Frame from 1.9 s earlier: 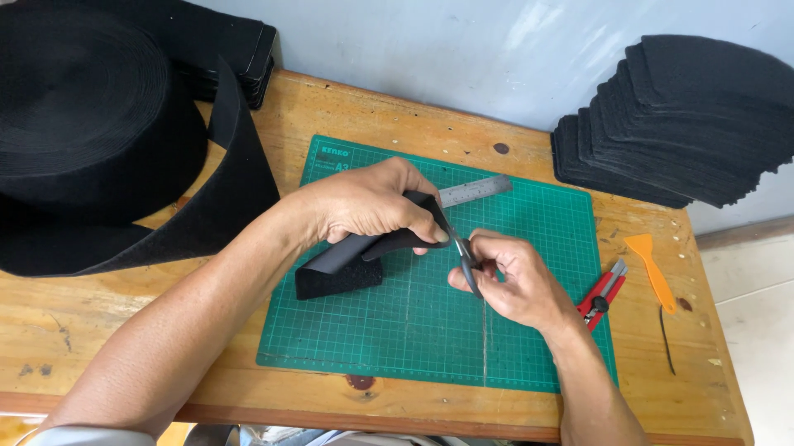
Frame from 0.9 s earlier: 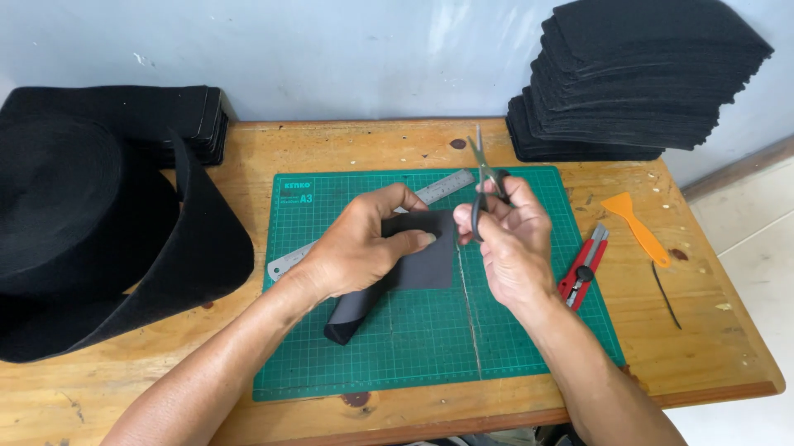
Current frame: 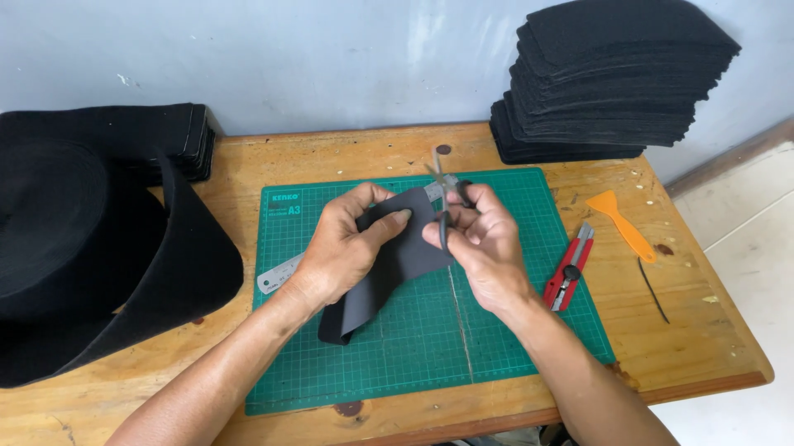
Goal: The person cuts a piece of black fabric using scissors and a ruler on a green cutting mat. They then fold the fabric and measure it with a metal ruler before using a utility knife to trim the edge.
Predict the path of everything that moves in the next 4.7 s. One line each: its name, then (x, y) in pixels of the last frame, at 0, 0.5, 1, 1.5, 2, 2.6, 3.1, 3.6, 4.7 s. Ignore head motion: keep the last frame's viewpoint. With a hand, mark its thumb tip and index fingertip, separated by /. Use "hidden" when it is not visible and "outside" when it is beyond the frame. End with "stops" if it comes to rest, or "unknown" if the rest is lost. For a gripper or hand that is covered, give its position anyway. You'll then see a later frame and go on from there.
rectangular black fabric piece: (387, 266) (381, 246) (355, 164) (338, 131) (362, 193) (379, 239) (406, 227) (413, 177) (454, 167)
black-handled scissors: (444, 190) (483, 173) (521, 154) (528, 155) (514, 192) stops
left hand: (400, 214)/(406, 211) (381, 227)/(368, 207) (317, 176)/(327, 166) (295, 144)/(295, 156) (327, 189)/(293, 201) (350, 224)/(343, 235) (348, 247)/(350, 225) (341, 178)/(342, 175) (357, 173)/(338, 182)
right hand: (426, 226)/(446, 198) (462, 196)/(488, 176) (498, 169)/(506, 169) (506, 174)/(517, 193) (506, 214)/(548, 193) (490, 204)/(485, 205) (490, 210)/(495, 217) (497, 189)/(495, 187) (559, 169)/(576, 171)

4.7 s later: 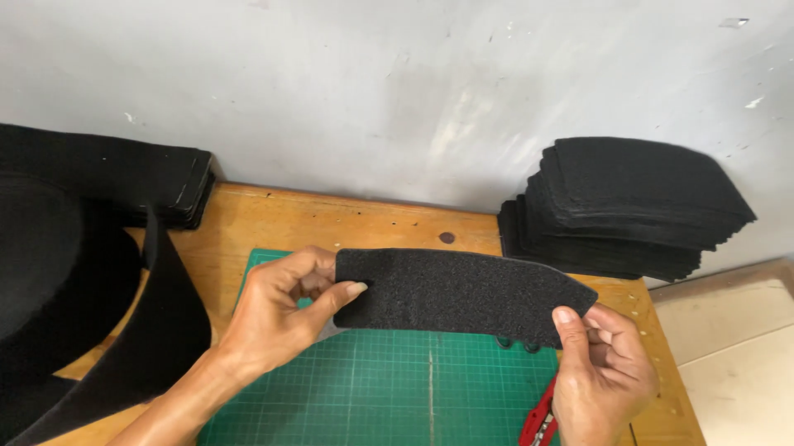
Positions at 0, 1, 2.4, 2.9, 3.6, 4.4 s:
rectangular black fabric piece: (459, 292) (670, 160) hidden hidden hidden hidden
long rolled black fabric strip: (155, 328) (155, 328) (155, 328) (188, 405) (301, 419) (363, 413)
left hand: (358, 288)/(336, 296) (596, 146)/(566, 147) (357, 224)/(319, 197) (261, 399)/(269, 403) (290, 405)/(255, 349) (323, 423)/(329, 365)
right hand: (565, 309)/(582, 315) (766, 172)/(784, 168) (557, 275)/(577, 247) (458, 365)/(450, 320) (462, 408)/(476, 363) (497, 413)/(529, 383)

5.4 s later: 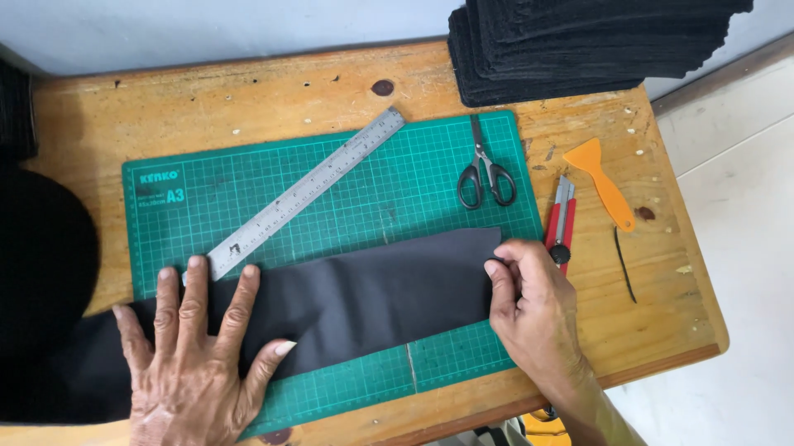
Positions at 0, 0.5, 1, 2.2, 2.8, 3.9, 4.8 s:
long rolled black fabric strip: (304, 316) (308, 318) (313, 325) (332, 304) (341, 312) (362, 304) (368, 299)
left hand: (289, 350)/(251, 272) (293, 348)/(255, 275) (297, 349)/(314, 300) (299, 327)/(321, 275) (430, 323)/(444, 257) (497, 321)/(507, 251) (494, 318)/(505, 250)
right hand: (493, 263)/(498, 252) (505, 258)/(493, 255) (519, 265)/(490, 257) (505, 264)/(496, 263) (514, 266)/(505, 263) (517, 281)/(509, 258) (529, 299)/(524, 256)

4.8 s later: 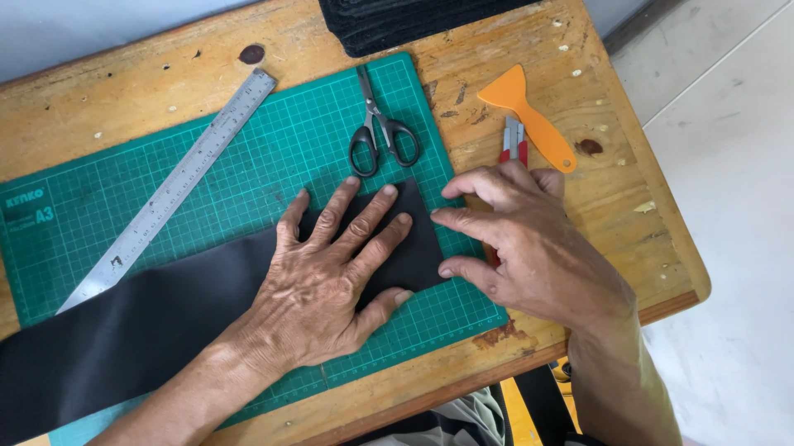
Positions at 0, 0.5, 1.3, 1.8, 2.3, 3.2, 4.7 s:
left hand: (406, 298)/(406, 219) (405, 291)/(406, 213) (409, 297)/(407, 214) (410, 295)/(410, 213) (413, 297)/(411, 214) (414, 296)/(412, 214) (404, 282)/(413, 217)

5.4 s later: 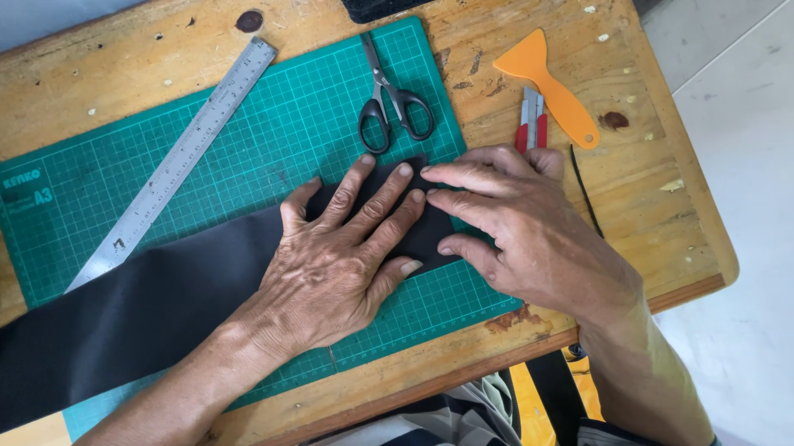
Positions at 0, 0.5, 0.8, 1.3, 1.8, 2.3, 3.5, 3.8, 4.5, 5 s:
long rolled black fabric strip: (230, 282) (227, 280) (227, 280) (225, 284) (227, 281) (222, 284) (167, 303) (163, 303) (183, 298) (202, 282)
left hand: (414, 266)/(419, 194) (415, 265)/(420, 194) (416, 265)/(421, 193) (416, 265)/(421, 193) (416, 263)/(418, 195) (416, 265)/(418, 192) (183, 340)/(179, 265) (183, 335)/(172, 261) (330, 322)/(344, 270) (279, 320)/(306, 277)
right hand: (438, 248)/(428, 202) (439, 246)/(430, 204) (438, 246)/(431, 206) (440, 246)/(428, 197) (454, 213)/(442, 171) (439, 251)/(428, 219) (422, 251)/(414, 209) (424, 249)/(412, 210) (430, 246)/(420, 216) (434, 247)/(425, 214)

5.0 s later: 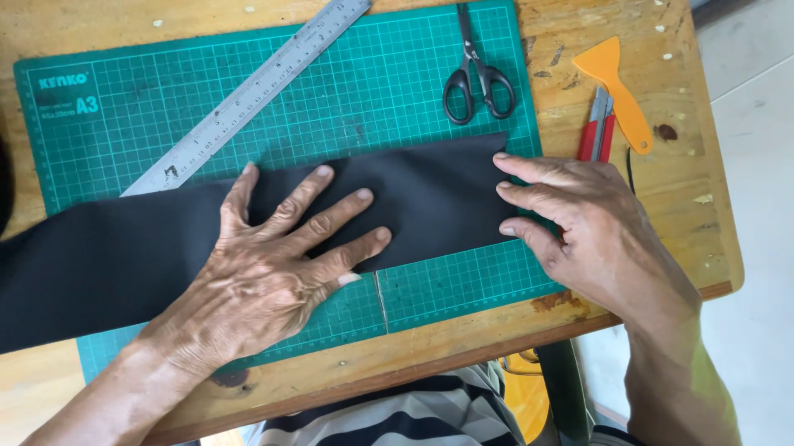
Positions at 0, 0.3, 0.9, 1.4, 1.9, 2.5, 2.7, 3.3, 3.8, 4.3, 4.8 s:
long rolled black fabric strip: (273, 229) (268, 228) (275, 230) (263, 234) (235, 243) (229, 243) (225, 245) (238, 238) (230, 245) stops
left hand: (348, 277)/(385, 236) (325, 283)/(356, 230) (325, 278)/(359, 230) (316, 276)/(348, 225) (273, 275)/(305, 228) (277, 274)/(299, 230) (357, 252)/(349, 211) (354, 252)/(363, 180) (254, 267)/(255, 197) (261, 275)/(254, 198) (257, 293)/(250, 205)

